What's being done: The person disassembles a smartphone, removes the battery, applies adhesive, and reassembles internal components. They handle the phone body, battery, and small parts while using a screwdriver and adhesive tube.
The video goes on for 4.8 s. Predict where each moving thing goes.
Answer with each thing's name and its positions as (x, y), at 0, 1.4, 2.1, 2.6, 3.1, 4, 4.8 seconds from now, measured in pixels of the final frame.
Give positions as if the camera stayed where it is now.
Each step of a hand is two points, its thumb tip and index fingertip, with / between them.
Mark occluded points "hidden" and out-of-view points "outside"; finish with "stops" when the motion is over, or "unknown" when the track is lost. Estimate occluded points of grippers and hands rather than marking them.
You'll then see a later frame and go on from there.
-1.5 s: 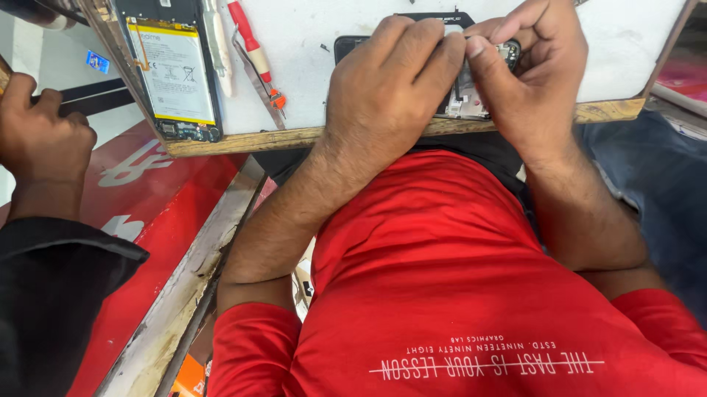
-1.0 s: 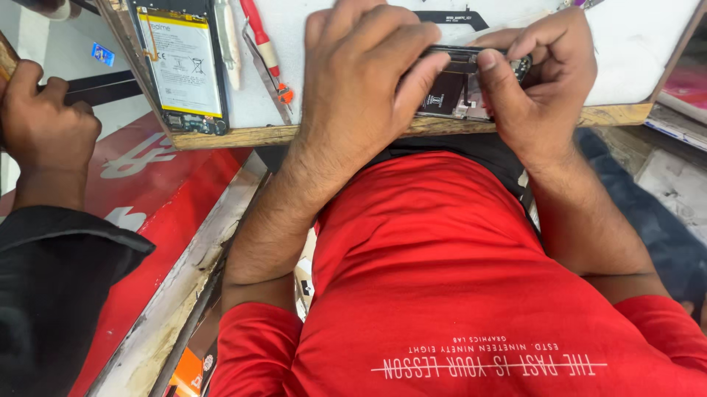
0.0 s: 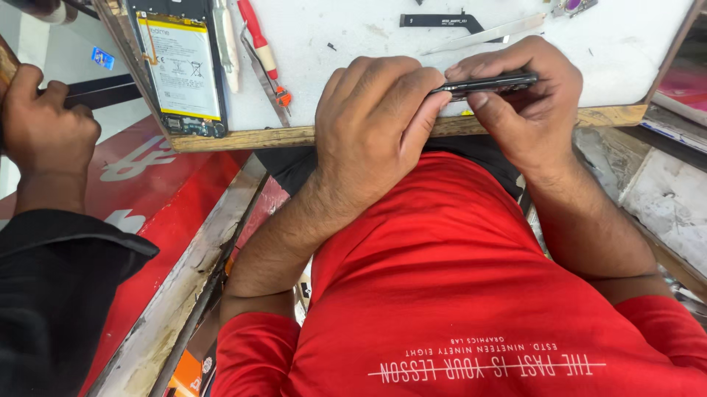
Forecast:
opened phone body with black battery: (451, 89) (444, 79) (449, 88) (431, 86) (430, 86) (425, 84) (433, 85)
left hand: (446, 99)/(434, 80) (409, 5)/outside (458, 61)/(459, 48) (471, 70)/(465, 56) (465, 68)/(457, 59) (290, 38)/(275, 29) (268, 68)/(254, 51)
right hand: (475, 88)/(486, 73) (495, 63)/(495, 35) (502, 52)/(514, 8) (499, 57)/(507, 13) (498, 57)/(507, 11) (493, 54)/(494, 20) (502, 53)/(500, 20)

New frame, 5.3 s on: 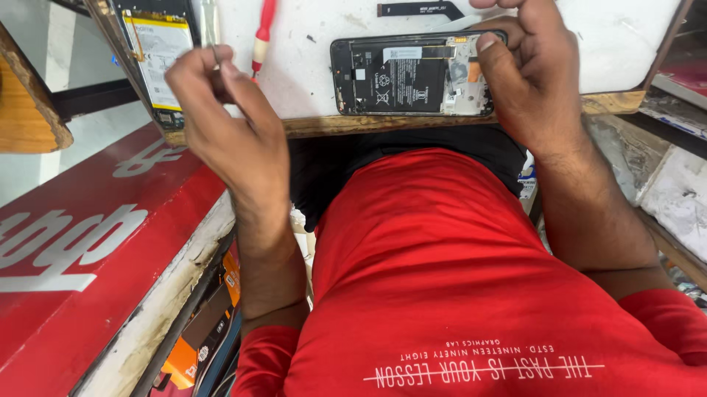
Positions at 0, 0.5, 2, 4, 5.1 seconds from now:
opened phone body with black battery: (418, 75) (419, 76) (416, 76) (428, 99) (426, 106)
curved metal tweezers: (218, 61) (432, 35) (436, 58) hidden (289, 48)
left hand: (232, 65)/(225, 53) (430, 55)/(426, 31) (434, 67)/(428, 51) outside (462, 112)/(475, 87)
right hand: (488, 40)/(484, 6) (483, 37)/(480, 10) (465, 37)/(463, 28) (483, 88)/(493, 65) (485, 102)/(482, 82)

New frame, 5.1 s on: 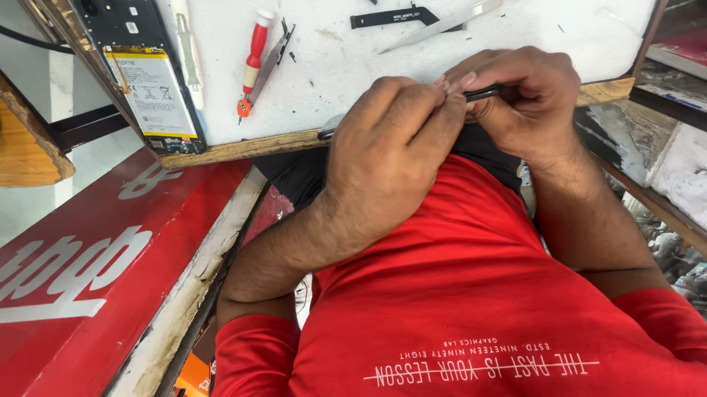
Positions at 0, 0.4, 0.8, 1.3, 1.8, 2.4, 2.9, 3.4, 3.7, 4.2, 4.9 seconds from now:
opened phone body with black battery: (411, 112) (414, 108) (417, 95) (417, 108) (420, 110) (432, 110) (448, 93) (441, 87) (436, 89) (428, 93) (430, 94)
left hand: (446, 117)/(457, 92) (415, 119)/(434, 91) (418, 109)/(441, 80) (405, 79)/(410, 55) (411, 78)/(409, 57) (337, 55)/(328, 31) (287, 68)/(277, 47) (290, 53)/(278, 43) (289, 43)/(280, 36) unknown
right hand: (470, 103)/(466, 83) (465, 100)/(467, 86) (462, 82)/(475, 55) (469, 80)/(448, 52) (472, 94)/(456, 60) (477, 94)/(470, 64) (497, 78)/(485, 52) (487, 73)/(475, 44) (486, 74)/(473, 45) (483, 70)/(459, 50) (486, 66)/(462, 44)

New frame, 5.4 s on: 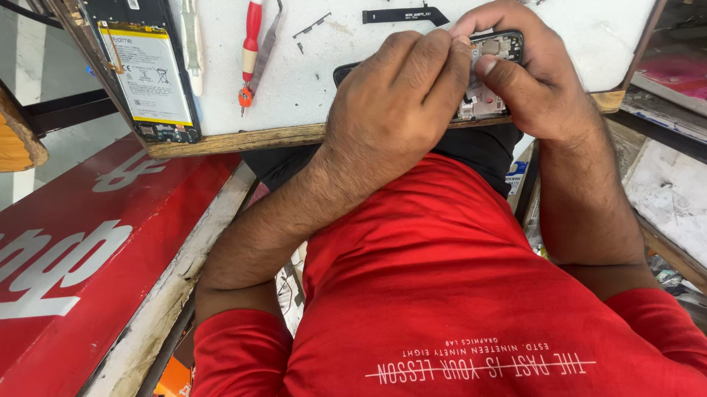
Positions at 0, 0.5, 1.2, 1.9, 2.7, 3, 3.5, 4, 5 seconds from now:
opened phone body with black battery: (433, 85) (430, 85) (434, 90) (442, 91) (446, 83) (449, 81) (447, 81) (453, 89) (455, 98)
left hand: (441, 68)/(451, 43) (446, 69)/(462, 35) (442, 60)/(429, 59) (426, 68)/(430, 47) (443, 91)/(427, 67) (444, 91)/(430, 67) (442, 75)/(430, 63) (454, 101)/(439, 69) (458, 112)/(441, 86)
right hand: (485, 61)/(466, 37) (478, 61)/(464, 37) (482, 67)/(468, 48) (489, 64)/(473, 44) (489, 70)/(476, 63) (492, 72)/(480, 63) (490, 64)/(474, 56) (488, 84)/(480, 70) (474, 97)/(478, 82)

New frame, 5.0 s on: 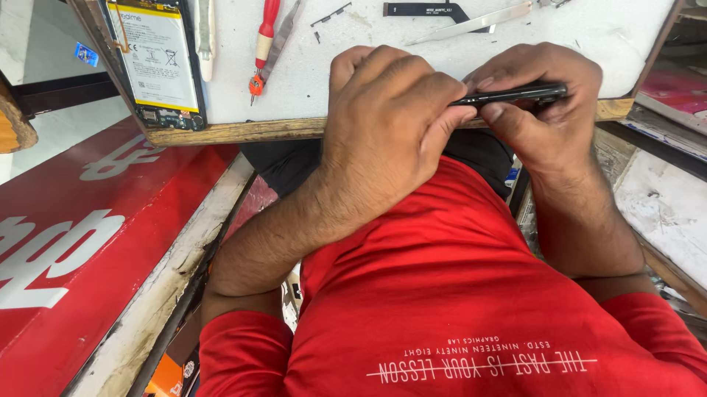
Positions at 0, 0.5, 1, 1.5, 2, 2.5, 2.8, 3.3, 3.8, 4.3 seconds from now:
opened phone body with black battery: (468, 100) (475, 96) (464, 92) (449, 80) (448, 74) (448, 73) (427, 62) (428, 78) (595, 30) (577, 35)
straight flat silver tool: (473, 25) (473, 25) (473, 25) (473, 25) (473, 25) (473, 25) (473, 25) (473, 25) (485, 14) outside
left hand: (472, 114)/(456, 88) (465, 110)/(463, 80) (452, 104)/(454, 78) (436, 94)/(438, 68) (431, 87)/(433, 61) (430, 85)/(433, 59) (405, 68)/(403, 44) (404, 104)/(396, 79) (434, 39)/(436, 16) (302, 24)/(284, 7)
right hand: (487, 101)/(491, 86) (492, 94)/(499, 78) (478, 88)/(493, 84) (463, 78)/(471, 75) (458, 79)/(489, 64) (462, 74)/(488, 68) (527, 55)/(556, 23) (528, 97)/(523, 59) (609, 56)/(627, 19) (597, 55)/(611, 9)

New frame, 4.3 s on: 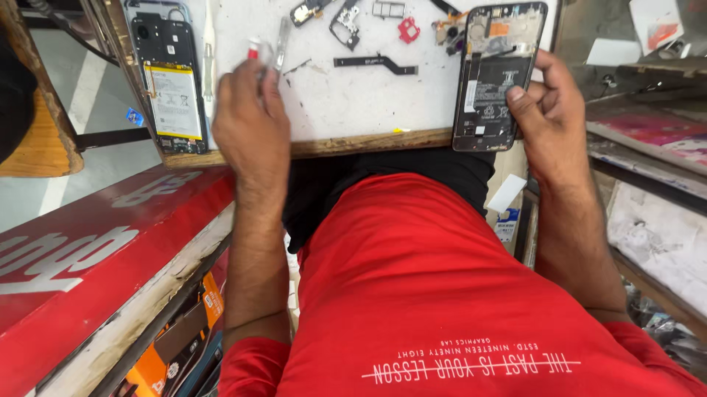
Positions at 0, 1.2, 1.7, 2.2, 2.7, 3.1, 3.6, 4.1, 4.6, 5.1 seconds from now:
opened phone body with black battery: (499, 77) (520, 65) (521, 64) (450, 70) (344, 57) (341, 48) stops
thin black button strip: (298, 66) (298, 66) (298, 66) (375, 70) (458, 75) (453, 77) (456, 58) stops
small red plastic piece: (409, 30) (428, 18) outside stops
black motherboard cover: (346, 24) (406, 13) outside outside outside outside (444, 2) outside outside hidden
black speaker module: (308, 11) outside outside stops
SIM card tray: (388, 10) outside outside stops
left hand: (277, 77)/(263, 66) (385, 43)/outside (342, 57)/(334, 28) (377, 112)/(367, 62) (339, 87)/(312, 47) (394, 44)/(400, 10) (406, 26)/outside (397, 11)/outside (296, 15)/outside (353, 33)/(355, 25)
right hand: (513, 91)/(518, 57) (534, 81)/(543, 58) (533, 84)/(544, 56) (468, 104)/(483, 65) (464, 94)/(464, 75) (466, 91)/(474, 74) (501, 64)/(502, 67) (503, 67)/(502, 69) (516, 70)/(514, 71) (505, 70)/(505, 73)

